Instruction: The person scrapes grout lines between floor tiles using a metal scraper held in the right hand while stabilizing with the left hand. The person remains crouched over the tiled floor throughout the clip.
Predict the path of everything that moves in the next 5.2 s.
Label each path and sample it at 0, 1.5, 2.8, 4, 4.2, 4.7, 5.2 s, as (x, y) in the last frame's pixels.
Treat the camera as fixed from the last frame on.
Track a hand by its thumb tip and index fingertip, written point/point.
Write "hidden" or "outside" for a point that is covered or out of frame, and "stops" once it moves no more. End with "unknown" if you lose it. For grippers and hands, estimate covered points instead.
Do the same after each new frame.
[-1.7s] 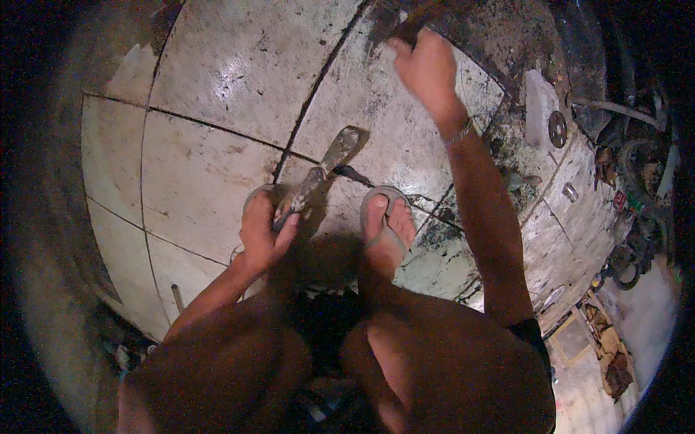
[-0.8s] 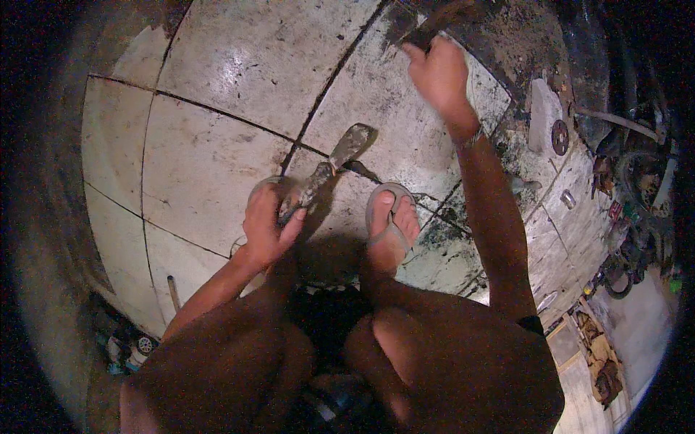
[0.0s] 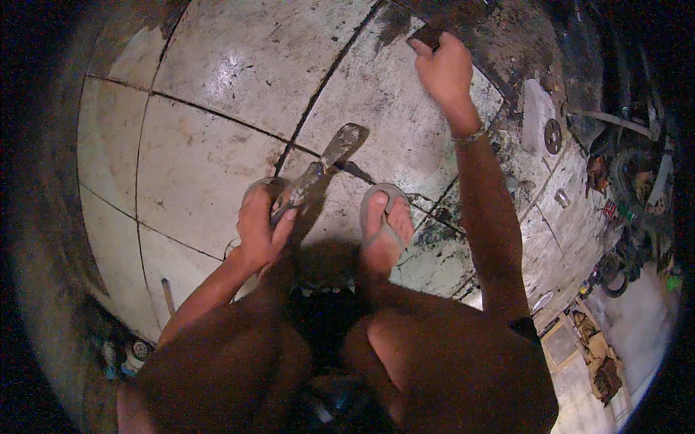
scraper with brown wooden handle: (441, 24) (427, 32) (396, 77) (429, 57) (402, 66) (428, 35) (430, 20)
right hand: (407, 49)/(424, 51) (402, 53)/(420, 51) (379, 103)/(395, 95) (398, 74)/(406, 72) (380, 73)/(394, 73) (392, 59)/(406, 59) (399, 40)/(423, 43)

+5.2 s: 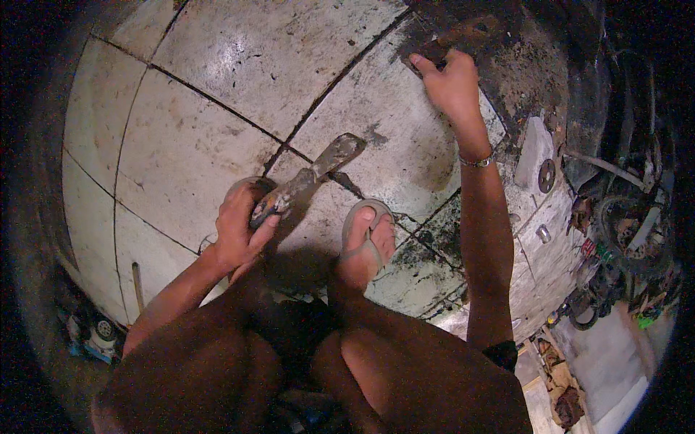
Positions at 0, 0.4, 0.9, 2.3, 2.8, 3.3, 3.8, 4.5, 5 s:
scraper with brown wooden handle: (451, 41) (463, 39) (460, 45) (465, 42) (474, 40) (474, 38) (479, 40) (469, 41) (478, 35)
right hand: (415, 55)/(437, 62) (417, 53)/(440, 64) (419, 54)/(440, 67) (414, 54)/(435, 71) (426, 51)/(441, 61) (430, 50)/(452, 64) (434, 51)/(454, 66) (434, 50)/(456, 64) (433, 46)/(455, 56)

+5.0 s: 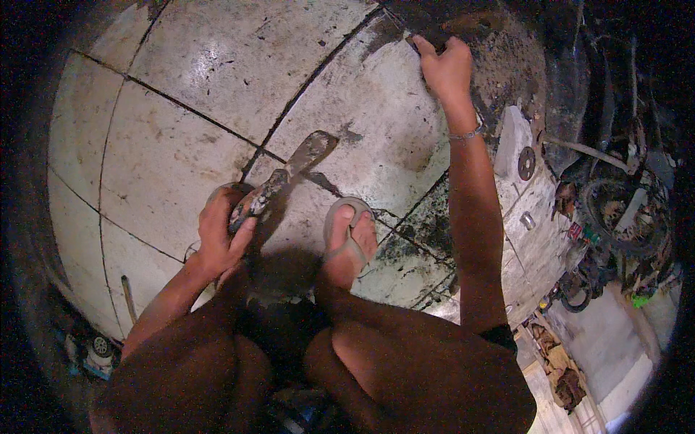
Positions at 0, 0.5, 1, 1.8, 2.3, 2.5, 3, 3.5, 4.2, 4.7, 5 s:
paint-stained scraper with dark handle: (282, 177) (283, 177) (285, 178) (284, 180) (286, 180) (292, 174) (277, 201) (287, 211) (299, 207) (295, 229) (282, 201)
scraper with brown wooden handle: (451, 27) (441, 24) (443, 29) (451, 30) (425, 45) (433, 115) (555, 103) (414, 65) (433, 97) (414, 101) (381, 78)
left hand: (252, 218)/(244, 197) (253, 220)/(243, 198) (253, 220)/(245, 197) (254, 223)/(245, 197) (257, 220)/(248, 198) (265, 216)/(250, 195) (248, 234)/(238, 211) (259, 241)/(246, 211) (277, 229)/(264, 206) (278, 247)/(266, 221) (259, 224)/(248, 201)
right hand: (405, 41)/(427, 50) (403, 39)/(427, 49) (404, 41)/(425, 52) (408, 41)/(424, 46) (389, 67)/(408, 70) (390, 123)/(397, 120) (509, 108)/(520, 101) (387, 72)/(387, 63) (411, 110)/(411, 102) (391, 104)/(393, 99) (377, 79)/(381, 75)

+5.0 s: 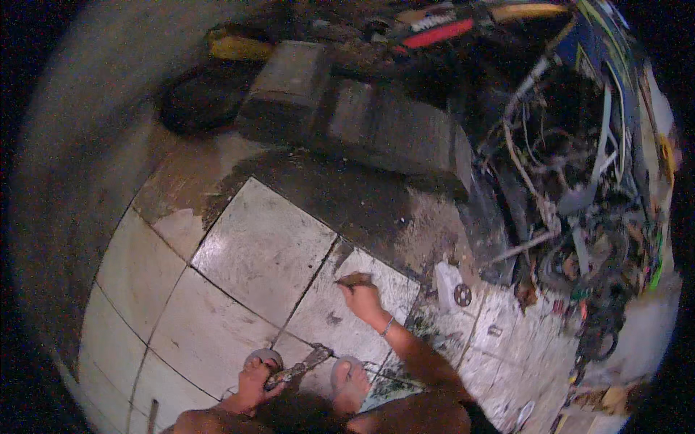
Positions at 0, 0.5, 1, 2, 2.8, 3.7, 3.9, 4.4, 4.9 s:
scraper with brown wooden handle: (353, 280) (372, 253) (358, 251) (366, 244) (359, 248) (364, 271) (364, 272) (371, 270) (382, 241)
left hand: (285, 383)/(276, 367) (278, 387)/(269, 369) (279, 390)/(272, 370) (281, 394)/(277, 375) (279, 395)/(269, 373) (412, 426)/(422, 403) outside/(427, 416) (351, 376)/(341, 356) (291, 387)/(284, 368)
right hand: (350, 281)/(353, 277) (355, 259)/(361, 262) (344, 263)/(354, 266) (350, 263)/(362, 266) (344, 264)/(356, 269) (347, 290)/(353, 286) (347, 289)/(355, 287) (350, 285)/(352, 282) (358, 254)/(364, 253)

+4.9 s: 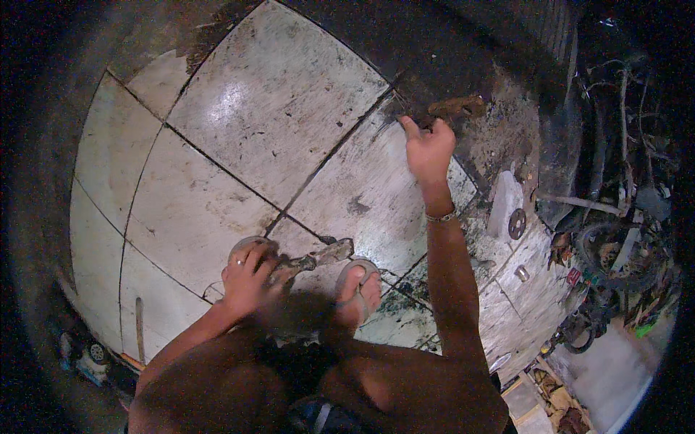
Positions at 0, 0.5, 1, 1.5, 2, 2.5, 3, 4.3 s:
scraper with brown wooden handle: (442, 111) (427, 111) (438, 112) (426, 125) (425, 114) (434, 107) (425, 102) (433, 100)
left hand: (280, 282)/(275, 258) (278, 285)/(270, 260) (272, 289)/(269, 267) (272, 296)/(269, 281) (280, 295)/(274, 275) stops
right hand: (404, 119)/(413, 120) (404, 119)/(416, 128) (409, 121)/(421, 127) (395, 133)/(408, 138) (393, 131)/(410, 134) (393, 125)/(410, 128) (390, 123)/(412, 126) (396, 120)/(416, 123)

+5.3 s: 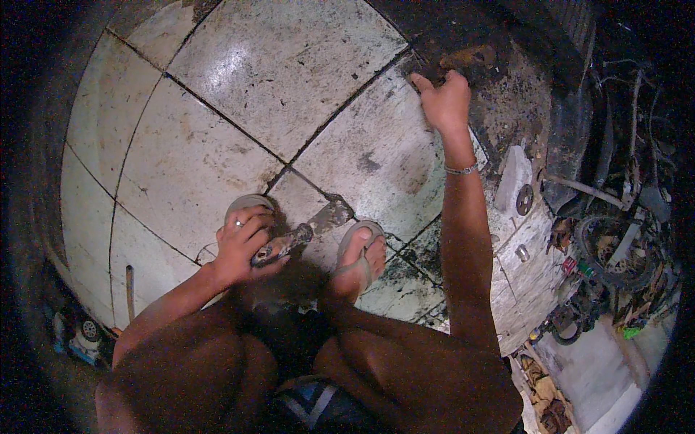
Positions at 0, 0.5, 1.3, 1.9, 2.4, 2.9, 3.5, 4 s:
paint-stained scraper with dark handle: (303, 232) (302, 233) (302, 233) (304, 232) (347, 210) (334, 196) (339, 196) (357, 202)
scraper with brown wooden handle: (452, 62) (451, 66) (453, 63) (440, 98) (426, 175) (427, 176) (378, 213) (406, 214)
left hand: (278, 256)/(275, 238) (279, 255)/(272, 237) (279, 256)/(277, 236) (281, 255)/(274, 238) (331, 241)/(319, 227) (311, 219)/(301, 193) (321, 217)/(325, 192) (349, 216)/(343, 213)
right hand: (409, 78)/(430, 83) (412, 83)/(430, 83) (414, 81)/(434, 85) (405, 123)/(416, 117) (371, 228)/(371, 192) (426, 179)/(421, 155) (381, 241)/(388, 215) (396, 236)/(401, 217)

